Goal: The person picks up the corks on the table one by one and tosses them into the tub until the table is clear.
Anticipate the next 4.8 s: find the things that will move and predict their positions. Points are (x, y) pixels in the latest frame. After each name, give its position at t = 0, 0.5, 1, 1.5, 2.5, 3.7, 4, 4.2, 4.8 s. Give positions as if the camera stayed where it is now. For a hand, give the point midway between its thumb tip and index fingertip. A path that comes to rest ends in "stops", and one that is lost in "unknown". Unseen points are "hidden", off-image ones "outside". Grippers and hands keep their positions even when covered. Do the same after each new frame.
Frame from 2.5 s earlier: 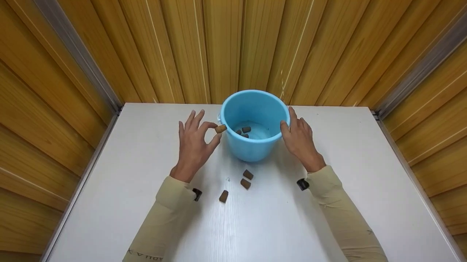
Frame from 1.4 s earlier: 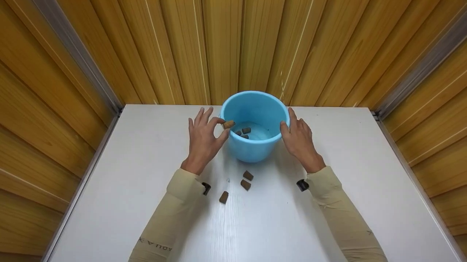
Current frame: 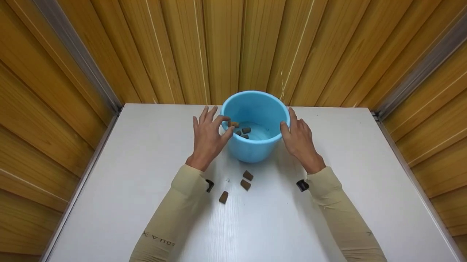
left hand: (235, 126) (234, 126) (229, 130) (223, 139) (223, 172) (227, 192) (228, 195) (227, 195) (224, 197)

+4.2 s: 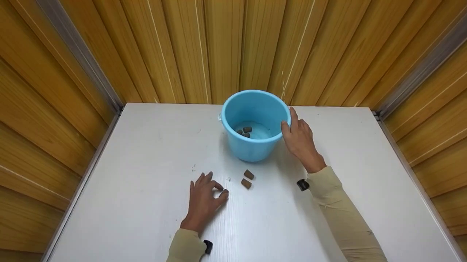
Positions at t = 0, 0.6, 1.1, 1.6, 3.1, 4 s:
brown cork: (225, 194) (222, 193) (220, 189) (217, 179) (222, 141) (230, 128)
left hand: (228, 194) (225, 196) (224, 193) (220, 183) (224, 145) (233, 132)

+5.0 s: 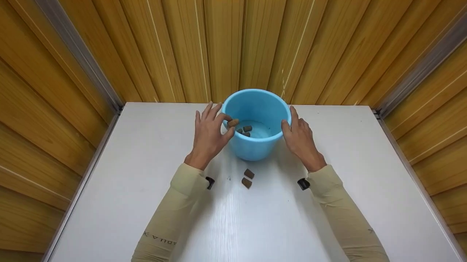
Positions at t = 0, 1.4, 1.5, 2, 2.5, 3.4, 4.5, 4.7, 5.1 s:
left hand: (236, 126) (239, 122) (239, 122) (240, 122) (239, 123) (234, 125) (230, 148) (231, 152) (235, 159)

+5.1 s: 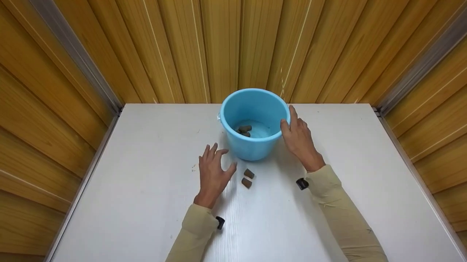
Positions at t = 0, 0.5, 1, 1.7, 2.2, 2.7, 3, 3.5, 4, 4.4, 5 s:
left hand: (235, 160) (239, 165) (242, 171) (248, 178) (249, 180) (250, 183) (250, 184) (250, 183) (248, 184) (248, 185) (245, 181)

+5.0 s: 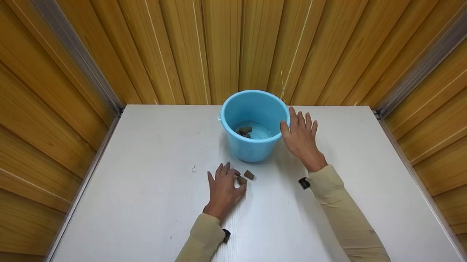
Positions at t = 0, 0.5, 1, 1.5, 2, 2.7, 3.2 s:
brown cork: (242, 180) (239, 174) (237, 168) (236, 161) (234, 153) (233, 142) (234, 136)
left hand: (245, 182) (243, 177) (241, 171) (240, 164) (238, 155) (238, 144) (238, 139)

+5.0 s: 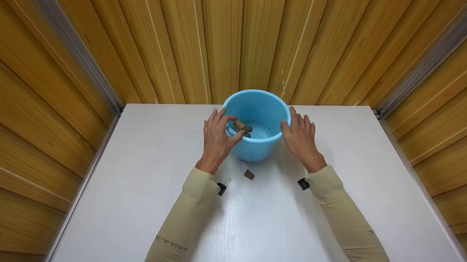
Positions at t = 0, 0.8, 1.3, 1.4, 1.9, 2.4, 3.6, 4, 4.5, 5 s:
left hand: (243, 128) (242, 127) (241, 126) (240, 126) (235, 130) (233, 137) (242, 161) (245, 166) (248, 171) (249, 173)

